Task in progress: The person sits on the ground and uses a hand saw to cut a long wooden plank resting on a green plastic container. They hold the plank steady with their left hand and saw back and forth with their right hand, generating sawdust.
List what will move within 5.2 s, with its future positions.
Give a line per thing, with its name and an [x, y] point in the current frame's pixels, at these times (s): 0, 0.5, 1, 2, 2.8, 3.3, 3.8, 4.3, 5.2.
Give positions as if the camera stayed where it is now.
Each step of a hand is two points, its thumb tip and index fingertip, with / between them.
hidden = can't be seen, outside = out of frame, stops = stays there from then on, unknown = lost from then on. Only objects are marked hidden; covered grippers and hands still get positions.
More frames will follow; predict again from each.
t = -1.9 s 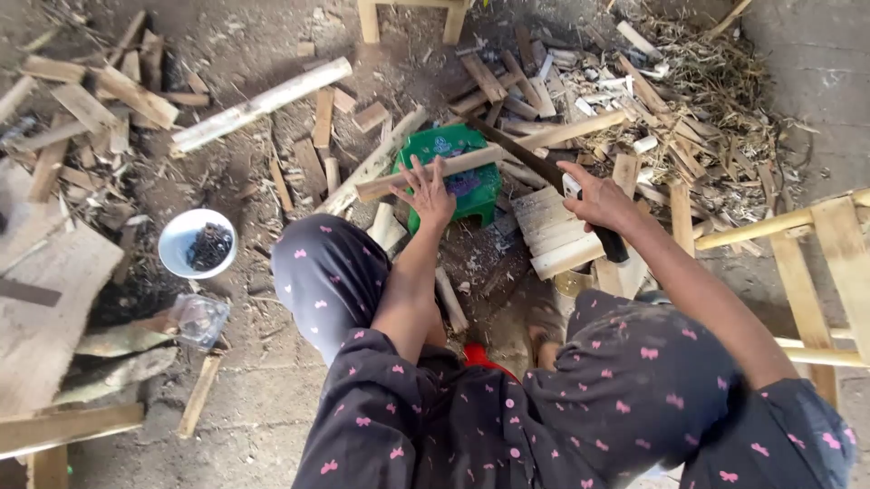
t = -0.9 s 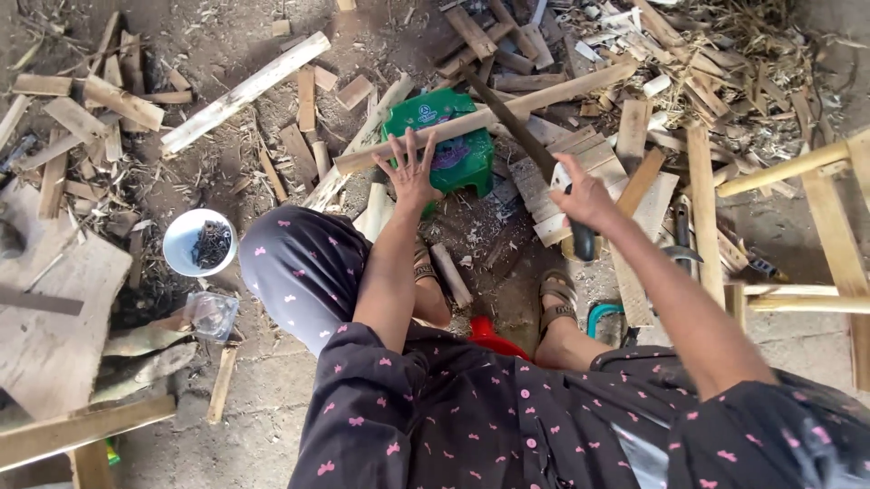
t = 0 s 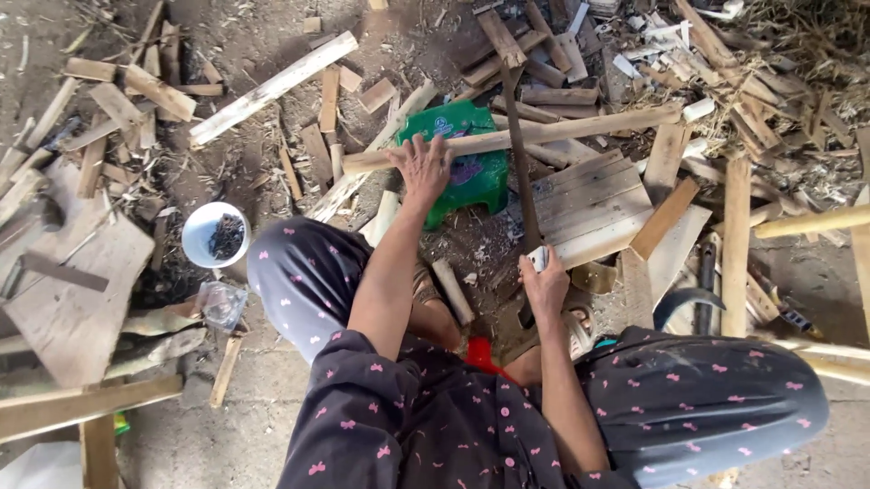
hand saw: [523, 183] [517, 145] [496, 153] [482, 154] stops
long wooden plank: [514, 137] [498, 144] [488, 151] [480, 157] [480, 159] stops
left hand: [451, 148]/[438, 138] [467, 155]/[451, 146] [460, 159]/[454, 147] [463, 145]/[455, 152] stops
right hand: [521, 258]/[544, 246] [509, 227]/[516, 233] [492, 236]/[515, 227] [484, 237]/[495, 228] stops

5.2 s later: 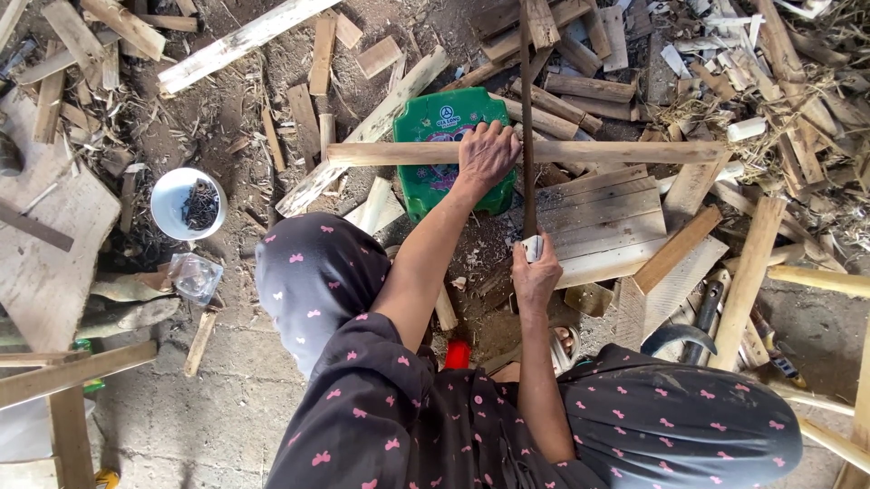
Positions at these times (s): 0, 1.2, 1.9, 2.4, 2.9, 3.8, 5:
hand saw: [529, 144] [528, 144] [529, 163] [531, 145] [532, 131] [533, 174] [530, 162]
right hand: [522, 244]/[536, 230] [522, 243]/[537, 232] [513, 265]/[535, 256] [521, 246]/[541, 242] [513, 236]/[540, 230] [512, 275]/[534, 268] [514, 266]/[533, 262]

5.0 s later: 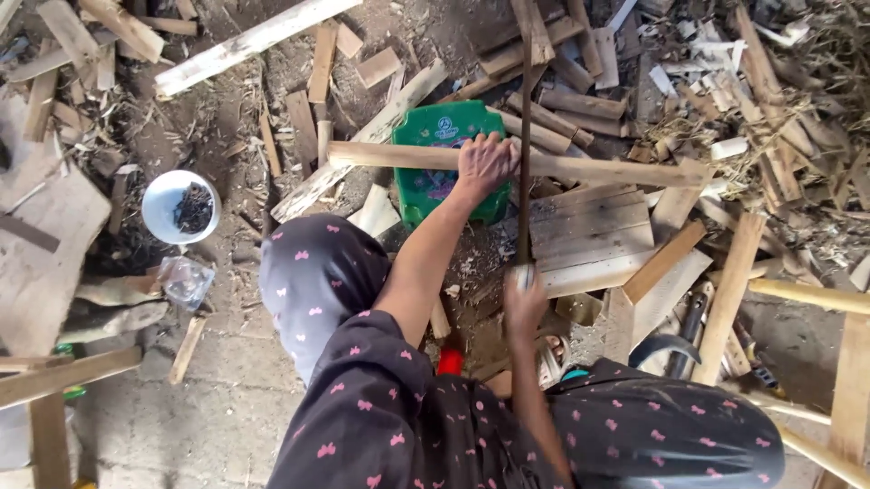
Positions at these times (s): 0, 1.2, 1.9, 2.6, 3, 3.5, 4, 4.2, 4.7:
hand saw: [525, 174] [525, 159] [526, 163] [523, 197] [525, 204] [526, 190] stops
left hand: [510, 145]/[503, 152] [511, 150]/[504, 154] [509, 149]/[501, 150] [506, 149]/[499, 152] [504, 153]/[499, 155] [507, 156]/[502, 156] [517, 156]/[506, 161] [521, 158]/[510, 163] [522, 162]/[505, 162]
right hand: [508, 274]/[527, 270] [510, 262]/[520, 262] [512, 264]/[523, 265] [503, 295]/[519, 295] [502, 305]/[510, 309] [504, 288]/[518, 289] [509, 284]/[526, 282] [508, 285]/[525, 282] [510, 283]/[528, 275]

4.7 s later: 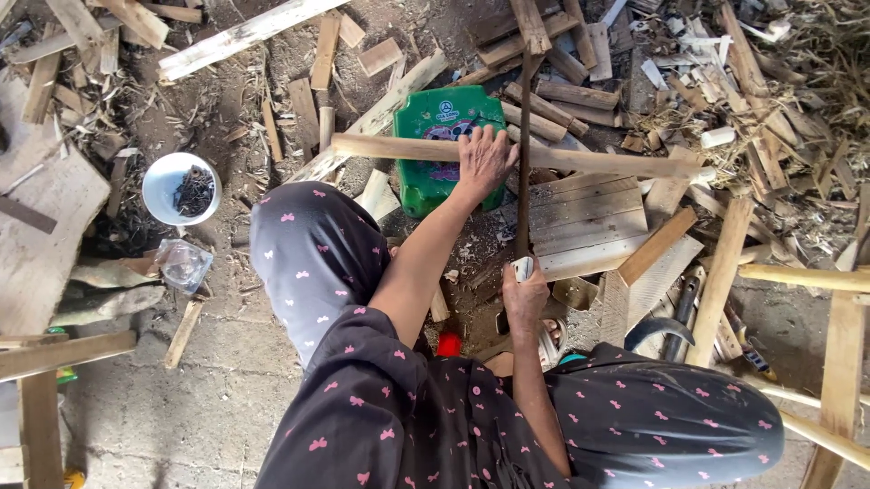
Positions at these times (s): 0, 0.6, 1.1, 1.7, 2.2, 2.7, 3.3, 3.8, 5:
hand saw: [523, 171] [523, 173] [527, 170] [523, 171] [521, 170] [522, 169] [522, 144] [526, 170] [523, 181]
left hand: [517, 146]/[500, 146] [509, 140]/[501, 147] [508, 139]/[499, 148] [510, 139]/[499, 147] [507, 139]/[501, 145] [510, 139]/[500, 142] [506, 141]/[500, 141] [513, 139]/[503, 137] [501, 135]/[497, 141]
right hand: [504, 266]/[521, 259] [504, 270]/[522, 262] [510, 261]/[525, 251] [508, 261]/[524, 251] [507, 260]/[518, 261] [503, 263]/[521, 257] [503, 245]/[518, 245] [502, 260]/[527, 261] [500, 276]/[523, 278]

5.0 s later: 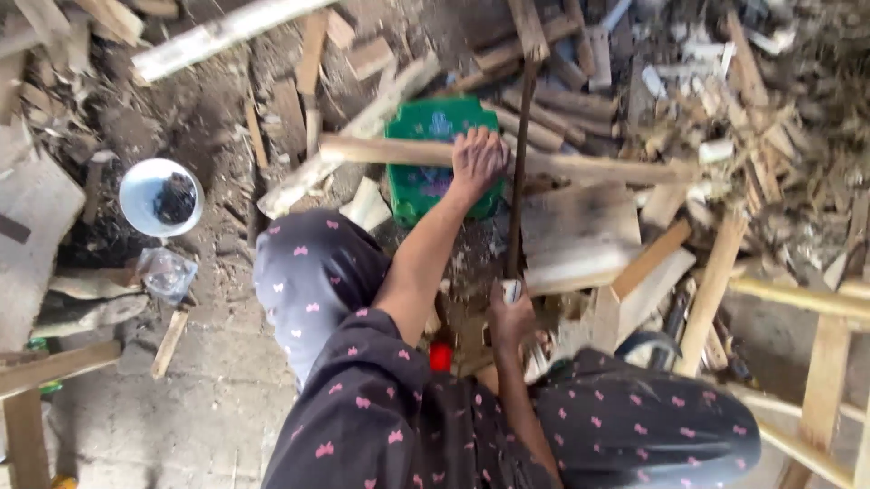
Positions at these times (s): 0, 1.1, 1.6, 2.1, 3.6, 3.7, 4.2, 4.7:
hand saw: [518, 187] [516, 190] [517, 170] [522, 161] [519, 201] [519, 176] [521, 164] [520, 174]
right hand: [493, 283]/[516, 285] [493, 284]/[507, 289] [499, 269]/[521, 266] [499, 259]/[514, 269] [497, 300]/[509, 296] [497, 276]/[516, 274] [511, 261]/[520, 265] [502, 277]/[520, 276]

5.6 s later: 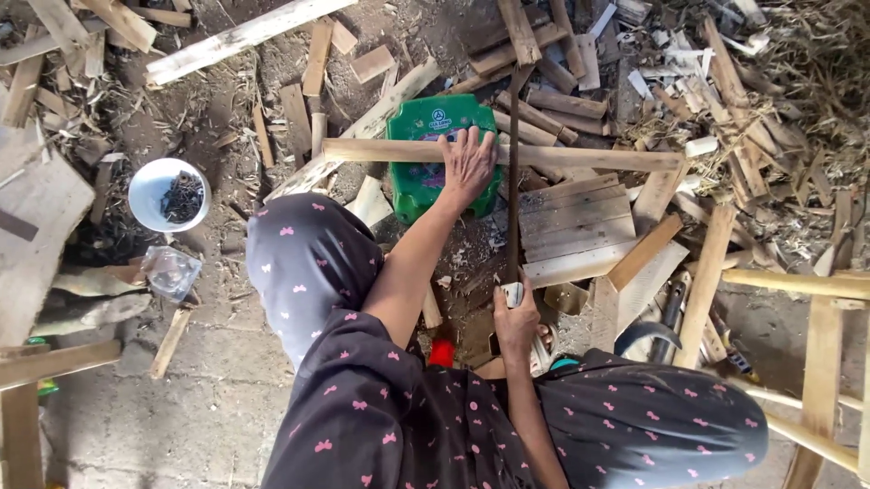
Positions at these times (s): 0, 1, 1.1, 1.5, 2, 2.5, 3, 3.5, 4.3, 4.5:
hand saw: [514, 194] [514, 145] [513, 175] [512, 160] [509, 197] [508, 195] [513, 155] [513, 140] [509, 205] [507, 202]
left hand: [495, 144]/[484, 147] [490, 132]/[485, 143] stops
right hand: [495, 289]/[516, 272] [500, 241]/[511, 245] [495, 271]/[513, 269] [496, 262]/[516, 258] [492, 292]/[508, 284] [489, 288]/[502, 298] [494, 249]/[509, 255] [496, 236]/[512, 238] [491, 302]/[505, 295] [486, 298]/[508, 293]

